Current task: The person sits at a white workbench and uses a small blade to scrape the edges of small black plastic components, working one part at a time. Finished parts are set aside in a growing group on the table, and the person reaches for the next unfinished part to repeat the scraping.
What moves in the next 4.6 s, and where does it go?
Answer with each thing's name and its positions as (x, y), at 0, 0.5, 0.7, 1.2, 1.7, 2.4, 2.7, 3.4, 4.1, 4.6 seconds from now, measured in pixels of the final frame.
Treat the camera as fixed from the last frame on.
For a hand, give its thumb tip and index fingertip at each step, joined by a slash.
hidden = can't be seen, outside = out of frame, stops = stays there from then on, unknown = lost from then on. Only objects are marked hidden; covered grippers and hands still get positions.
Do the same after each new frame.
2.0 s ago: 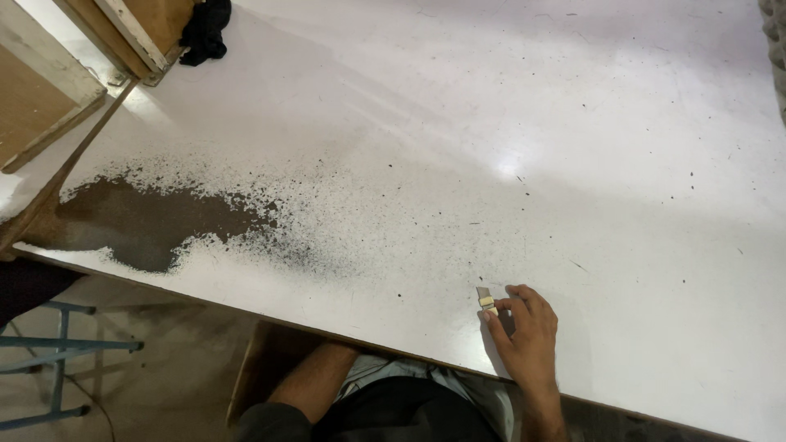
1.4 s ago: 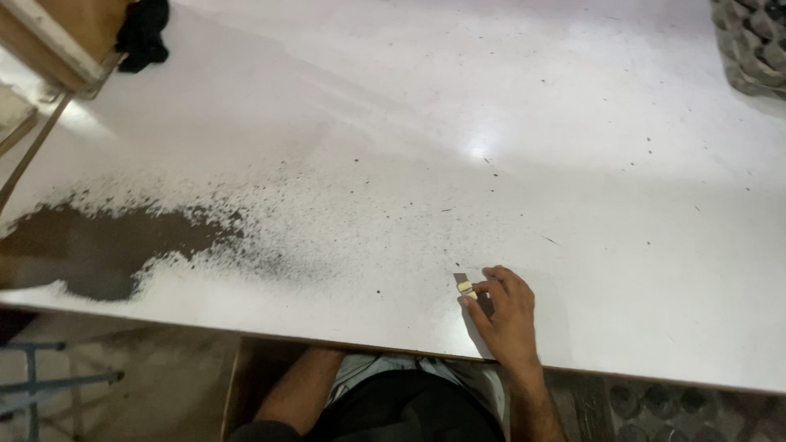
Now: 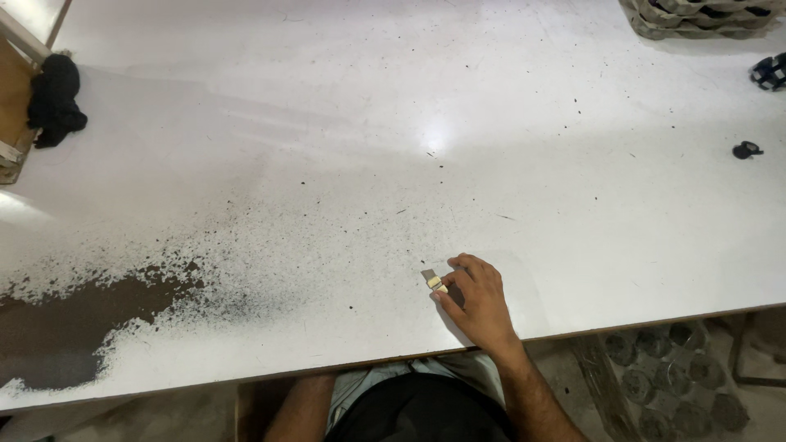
small blade with taped handle: (434, 281) (433, 282) (433, 284) (432, 284) (434, 284) (433, 275) (434, 278) (433, 281) (441, 284) (449, 284)
left hand: (355, 307)/(348, 300) (361, 306)/(355, 298) (371, 316)/(364, 307) (395, 355)/(390, 346) (431, 408)/(441, 382) (459, 318)/(450, 290) (446, 325)/(440, 304) (421, 365)/(420, 345) (425, 353)/(421, 341) (426, 353)/(420, 341)
right hand: (436, 296)/(445, 284) (435, 296)/(443, 283) (435, 298)/(445, 288) (434, 302)/(443, 290) (435, 300)/(444, 288) (447, 295)/(448, 266) (450, 291)/(449, 277) (437, 294)/(445, 281) (446, 290)/(452, 281) (453, 293)/(452, 280)

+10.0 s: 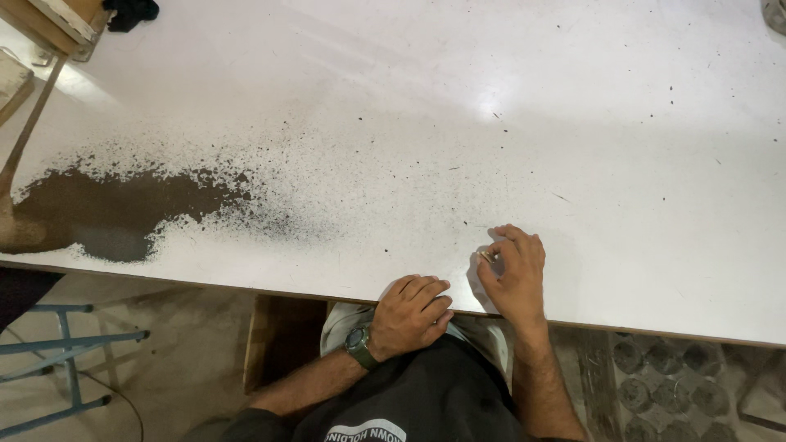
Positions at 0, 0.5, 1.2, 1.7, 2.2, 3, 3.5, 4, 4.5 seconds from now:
small blade with taped handle: (486, 257) (487, 254) (492, 245) (492, 249) (496, 251) (455, 288) (453, 286) (454, 288) (457, 293)
black stator with metal hub: hidden hidden (229, 185) (319, 221) (401, 256) (432, 273) stops
left hand: (448, 314)/(447, 300) (449, 316)/(446, 301) (219, 160)/(179, 139) (331, 259)/(339, 186) (419, 282)/(401, 228) (432, 276)/(430, 263) (428, 278)/(431, 269) (433, 278)/(429, 270) (434, 281)/(433, 273)
right hand: (480, 261)/(490, 253) (485, 259)/(492, 251) (491, 252)/(498, 245) (493, 255)/(498, 249) (498, 256)/(508, 249) (452, 287)/(456, 279) stops

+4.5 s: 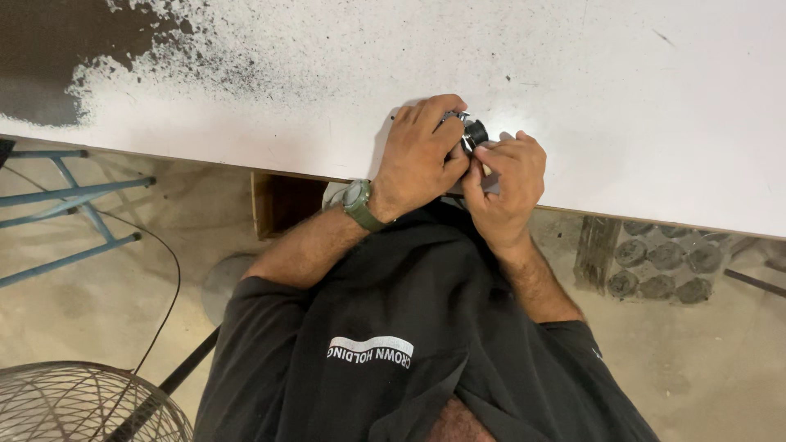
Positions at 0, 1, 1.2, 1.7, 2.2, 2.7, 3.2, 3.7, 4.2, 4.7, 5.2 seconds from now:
small blade with taped handle: (484, 165) (486, 156) (485, 158) (478, 177) (477, 177) (475, 176) (474, 161) (498, 139) (484, 151) (481, 157) (477, 174)
black stator with metal hub: (459, 138) (454, 144) (453, 146) (459, 158) (459, 158) (460, 151) (509, 124) (601, 42) stops
black stator with metal hub: hidden hidden hidden outside outside outside outside (305, 64) (450, 152) (444, 150) (451, 148)
left hand: (456, 147)/(456, 136) (448, 136)/(455, 120) (438, 141)/(446, 128) (449, 147)/(452, 134) (441, 155)/(445, 143) (448, 158)/(448, 147) outside (339, 100)/outside (453, 187)/(454, 134) (410, 158)/(401, 154) (449, 158)/(451, 140)
right hand: (475, 159)/(481, 152) (479, 153)/(486, 145) (477, 154)/(484, 145) (470, 169)/(477, 165) (473, 167)/(477, 164) (466, 161)/(471, 156) (475, 161)/(481, 158) (498, 150)/(509, 141) (484, 157)/(493, 152) (471, 153)/(479, 144) (472, 169)/(480, 161)

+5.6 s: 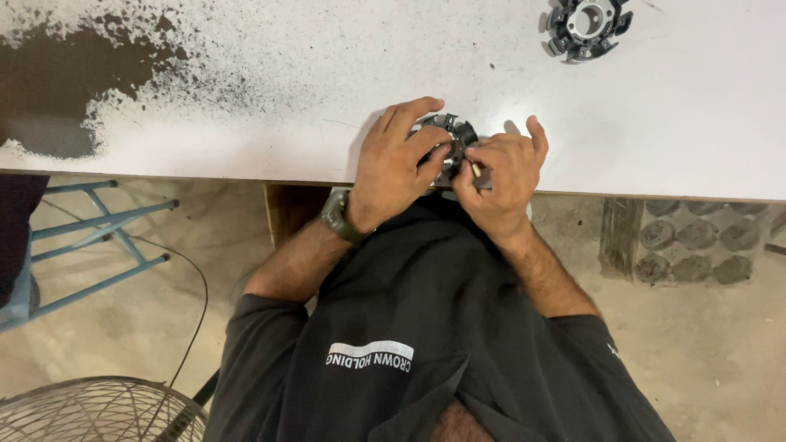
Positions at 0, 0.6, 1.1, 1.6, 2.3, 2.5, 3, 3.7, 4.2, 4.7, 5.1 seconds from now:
small blade with taped handle: (474, 167) (473, 167) (477, 171) (477, 164) (481, 155) (481, 169) (474, 171) (474, 174) (478, 179) (502, 159) (507, 142)
black stator with metal hub: (446, 147) (445, 145) (449, 144) (449, 141) (446, 150) (452, 156) (452, 157) (452, 154) (454, 152) (508, 114) (544, 82)
black stator with metal hub: hidden hidden hidden hidden (219, 47) (219, 47) (219, 47) (219, 47) (219, 47) (208, 44) (313, 82)
left hand: (444, 150)/(444, 138) (448, 152)/(442, 146) (447, 152)/(443, 144) (447, 147)/(443, 140) (437, 154)/(443, 141) (445, 149)/(450, 131) (438, 152)/(438, 139) (438, 156)/(436, 146) (443, 157)/(439, 144) (264, 39)/(193, 0) (353, 136)/(298, 44)
right hand: (468, 158)/(474, 151) (468, 160)/(473, 153) (469, 162)/(473, 157) (470, 156)/(473, 151) (473, 152)/(478, 143) (472, 159)/(478, 156) (468, 164)/(471, 157) (467, 165)/(470, 160) (470, 166)/(468, 159) (501, 164)/(507, 161) (502, 147)/(510, 140)

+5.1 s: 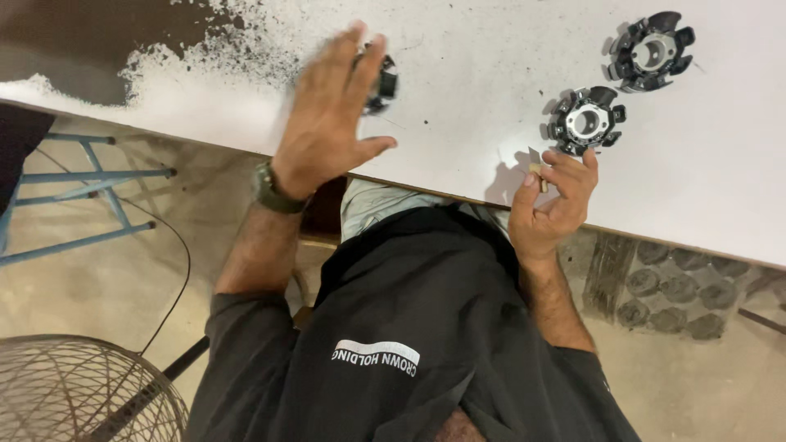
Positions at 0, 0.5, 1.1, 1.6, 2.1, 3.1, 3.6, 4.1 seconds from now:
small blade with taped handle: (538, 169) (526, 169) (497, 195) (499, 194) (503, 196) (512, 185) (506, 186) (499, 202)
black stator with metal hub: (587, 120) (609, 124) stops
black stator with metal hub: (368, 79) (486, 166) (481, 167) (481, 167) (482, 166) (482, 168) (488, 177) (487, 178)
left hand: (386, 137)/(360, 39) (493, 194)/(501, 120) (471, 169)/(473, 158) (471, 180)/(472, 171) (472, 170)/(469, 166) (475, 156)/(482, 141) (475, 169)/(483, 154) (465, 173)/(470, 158)
right hand: (532, 174)/(542, 169) (524, 177)/(538, 173) (488, 184)/(496, 181) (491, 184)/(499, 180) (493, 184)/(501, 182) (503, 178)/(511, 173) (499, 184)/(508, 182) (490, 184)/(496, 183)

